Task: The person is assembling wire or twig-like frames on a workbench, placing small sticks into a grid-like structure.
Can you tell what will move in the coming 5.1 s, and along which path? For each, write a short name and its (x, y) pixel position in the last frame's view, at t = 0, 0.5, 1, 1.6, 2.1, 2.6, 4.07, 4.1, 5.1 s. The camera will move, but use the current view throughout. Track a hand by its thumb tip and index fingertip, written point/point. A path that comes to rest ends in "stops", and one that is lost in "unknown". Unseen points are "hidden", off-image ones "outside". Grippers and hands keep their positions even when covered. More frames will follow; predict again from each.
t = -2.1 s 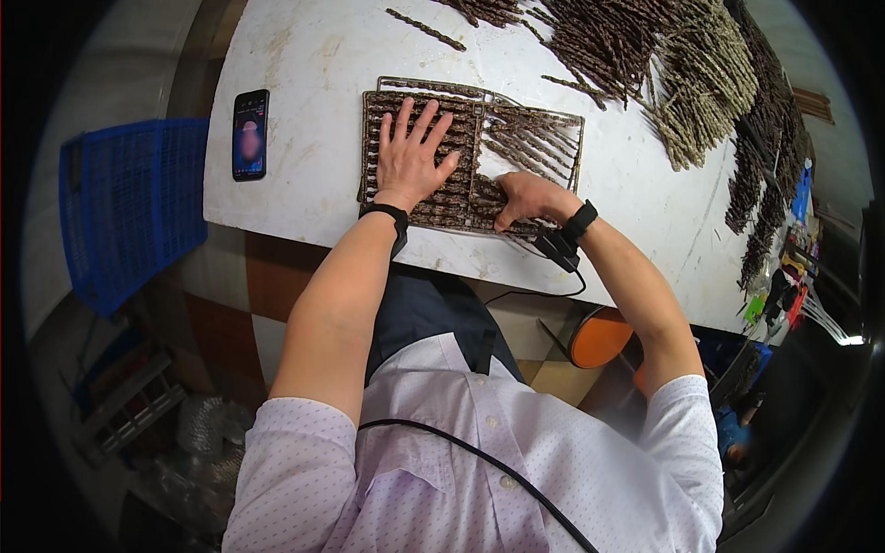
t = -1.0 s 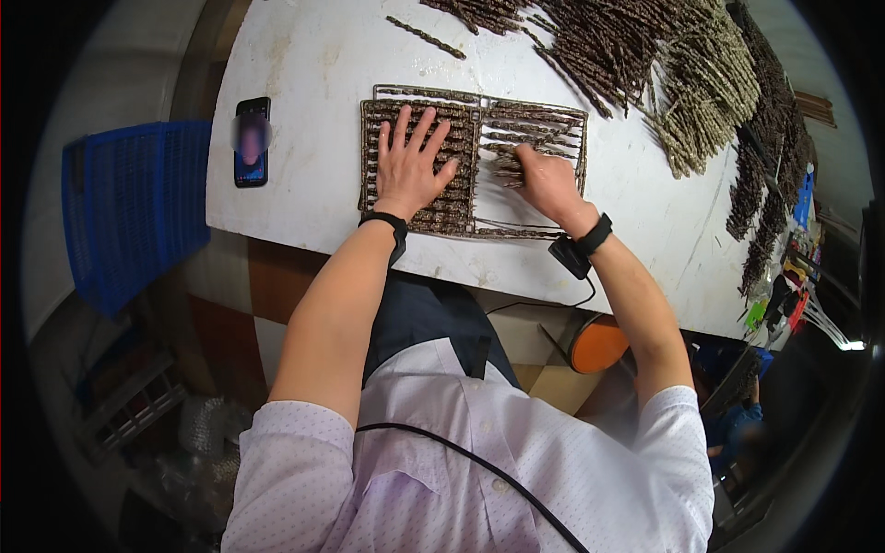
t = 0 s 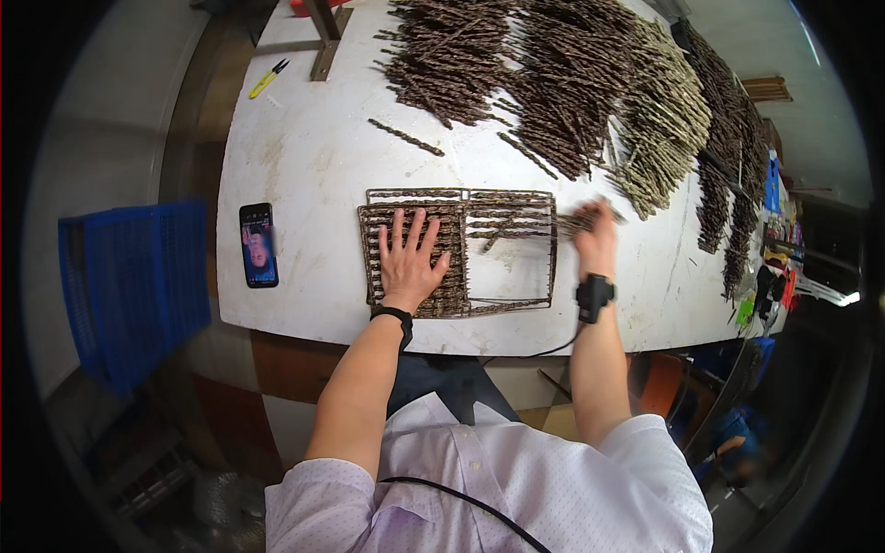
bundle of brown twisted sticks: (584, 220) (455, 131) stops
left hand: (443, 253)/(436, 218) (445, 258)/(436, 224) (443, 255)/(436, 222) (444, 252)/(437, 218) (457, 237)/(446, 188) (449, 237)/(431, 205) (475, 229)/(466, 216) (474, 230)/(466, 218) (474, 246)/(465, 216)
right hand: (603, 197)/(596, 206) (488, 142)/(480, 145) (501, 236)/(497, 216) (502, 228)/(493, 201) (501, 223)/(493, 203) (495, 226)/(485, 201) (498, 212)/(494, 198) (498, 212)/(494, 198) (496, 228)/(496, 226)

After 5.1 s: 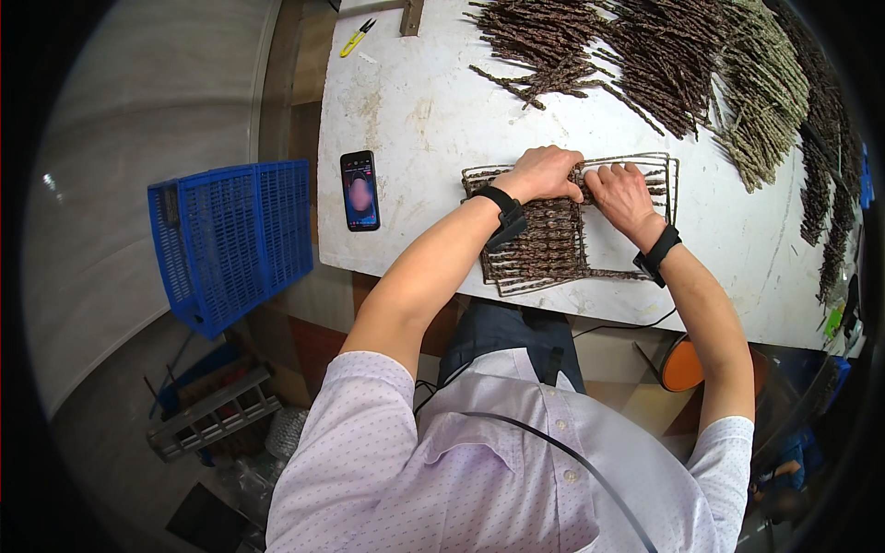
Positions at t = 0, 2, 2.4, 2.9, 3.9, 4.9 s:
stack of wire frames: (579, 221) (546, 220) (549, 225) (549, 227) (552, 230) (543, 236)
bundle of brown twisted sticks: (625, 184) (695, 156) (573, 78) (559, 79) stops
left hand: (578, 199)/(571, 168) (539, 195)/(535, 158) (547, 203)/(546, 164) (552, 200)/(557, 166) (551, 244)/(556, 207) (514, 191)/(460, 171)
right hand: (602, 184)/(602, 181) (714, 132)/(707, 140) (595, 49)/(587, 54) (597, 70)/(587, 74) (583, 63)/(589, 83) (588, 270)/(594, 269)

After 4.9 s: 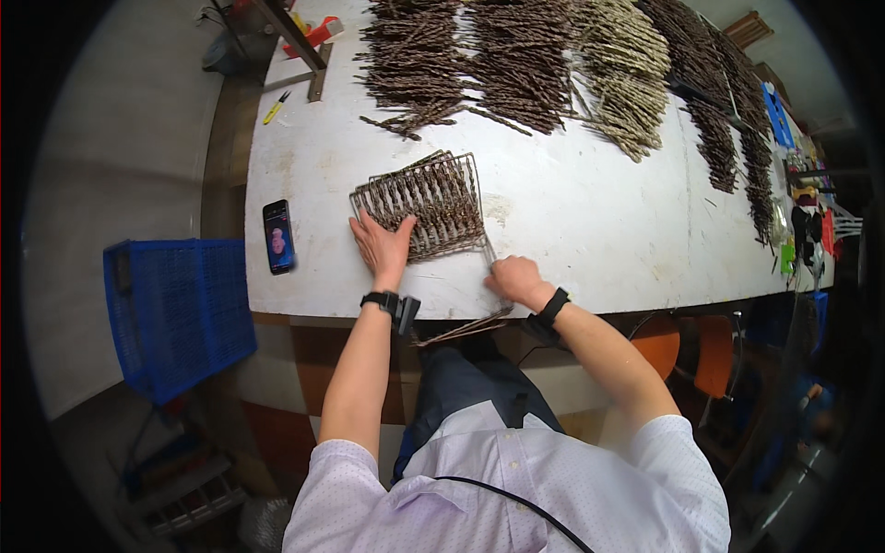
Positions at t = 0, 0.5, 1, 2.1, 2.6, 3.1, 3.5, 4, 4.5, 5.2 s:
stack of wire frames: (442, 256) (434, 256) (428, 237) (423, 237) (422, 226) (420, 231) (420, 239) (426, 240) stops
left hand: (408, 219)/(360, 209) (444, 196)/(414, 161) (444, 217)/(407, 198) (465, 244)/(441, 209) (460, 239)/(436, 205) (449, 234)/(427, 206) (456, 232)/(434, 207) (434, 236)/(415, 222) stops
right hand: (494, 280)/(502, 279) (490, 234)/(506, 243) (497, 190)/(512, 194) (503, 212)/(511, 222) (476, 173)/(483, 182) (483, 179)/(491, 189) (474, 254)/(461, 196) (480, 258)/(441, 200) (480, 249)/(437, 202) (482, 255)/(445, 207)

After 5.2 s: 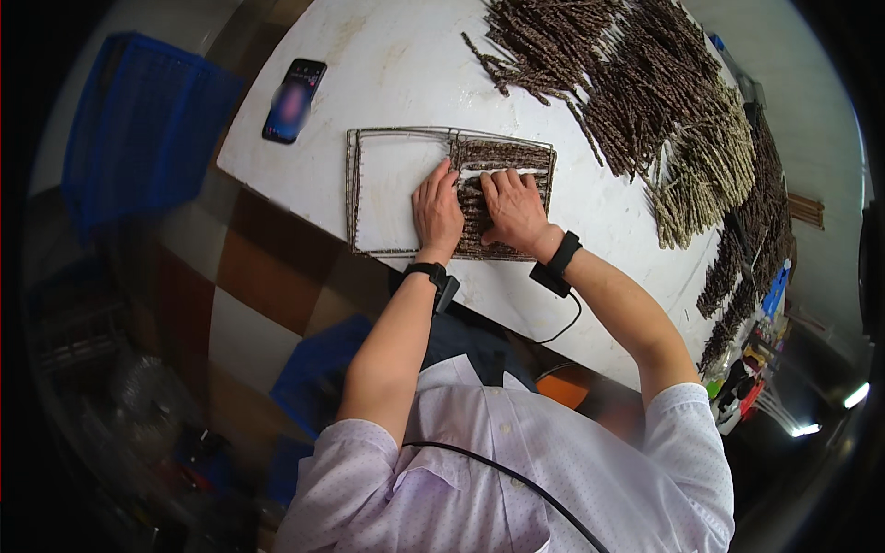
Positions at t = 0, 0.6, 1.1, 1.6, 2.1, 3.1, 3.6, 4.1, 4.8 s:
bundle of brown twisted sticks: (498, 205) (497, 202) (499, 211) (503, 220) (543, 237) (591, 195) (594, 179) stops
bundle of brown twisted sticks: (505, 155) (505, 155) (505, 155) (505, 155) (505, 155) (505, 155) (505, 155) (509, 177) (510, 168)
left hand: (452, 192)/(453, 173) (453, 190)/(454, 173) (452, 189)/(455, 173) (469, 190)/(461, 177) (466, 199)/(455, 180) (448, 197)/(438, 179) (461, 201)/(448, 180) (469, 202)/(459, 175) (472, 200)/(461, 171)
right hand: (490, 241)/(485, 176) (494, 239)/(482, 180) (497, 222)/(487, 195) (502, 227)/(493, 204) (540, 252)/(537, 223) (595, 193)/(608, 184) (588, 181)/(595, 182) (497, 192)/(498, 160) (501, 173)/(499, 162)

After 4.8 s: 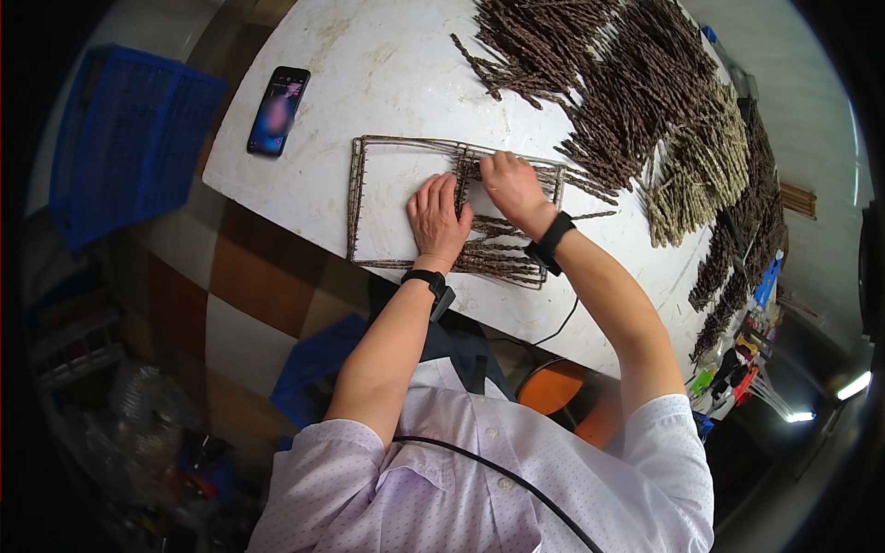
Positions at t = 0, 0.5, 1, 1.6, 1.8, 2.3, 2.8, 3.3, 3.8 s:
stack of wire frames: (456, 210) (455, 207) (448, 207) (454, 196) (464, 192) (486, 191) (477, 172) (415, 165) (400, 167)
bundle of brown twisted sticks: (503, 173) (625, 168) (612, 157) hidden hidden hidden hidden hidden hidden
bundle of brown twisted sticks: (498, 259) (498, 259) (498, 259) (493, 246) (492, 247) (497, 237) (493, 228) (542, 223) (602, 138)
pair of brown twisted sticks: hidden (513, 171) (513, 171) (520, 161) (533, 172) (569, 193) (568, 176) (492, 124) (488, 138)
left hand: (464, 205)/(453, 176) (461, 202)/(449, 175) (460, 202)/(445, 176) (473, 188)/(449, 168) (485, 193)/(472, 193) (504, 194)/(493, 193) (497, 169)/(486, 175) (434, 151)/(425, 164) (420, 163)/(412, 173)
right hand: (494, 177)/(492, 166) (646, 165)/(646, 164) (526, 213)/(544, 184) (481, 250)/(481, 236) (481, 261)/(484, 243) (481, 245)/(481, 232) (484, 244)/(487, 228) (509, 207)/(517, 197) (625, 133)/(620, 135)

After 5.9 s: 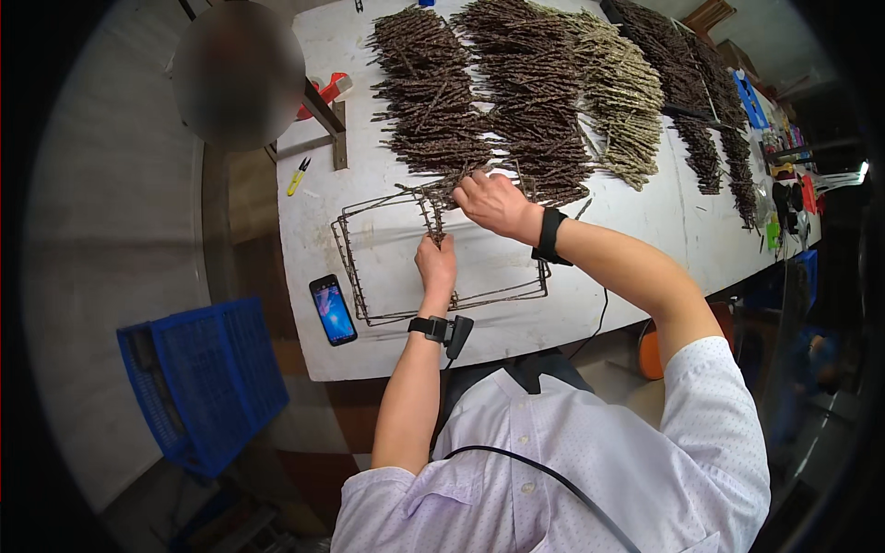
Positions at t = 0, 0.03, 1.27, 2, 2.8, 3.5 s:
stack of wire frames: (440, 250) (440, 249) (460, 253) (701, 357) (725, 412) (714, 365)
left hand: (448, 235)/(444, 240) (450, 235)/(445, 239) (476, 249)/(454, 237) (696, 372)/(709, 351) (722, 414)/(721, 411) (719, 365)/(715, 359)
right hand: (469, 199)/(470, 195) (471, 199)/(472, 195) (586, 276)/(584, 283) (694, 408)/(686, 409) (719, 456)/(716, 454) (699, 473)/(697, 473)

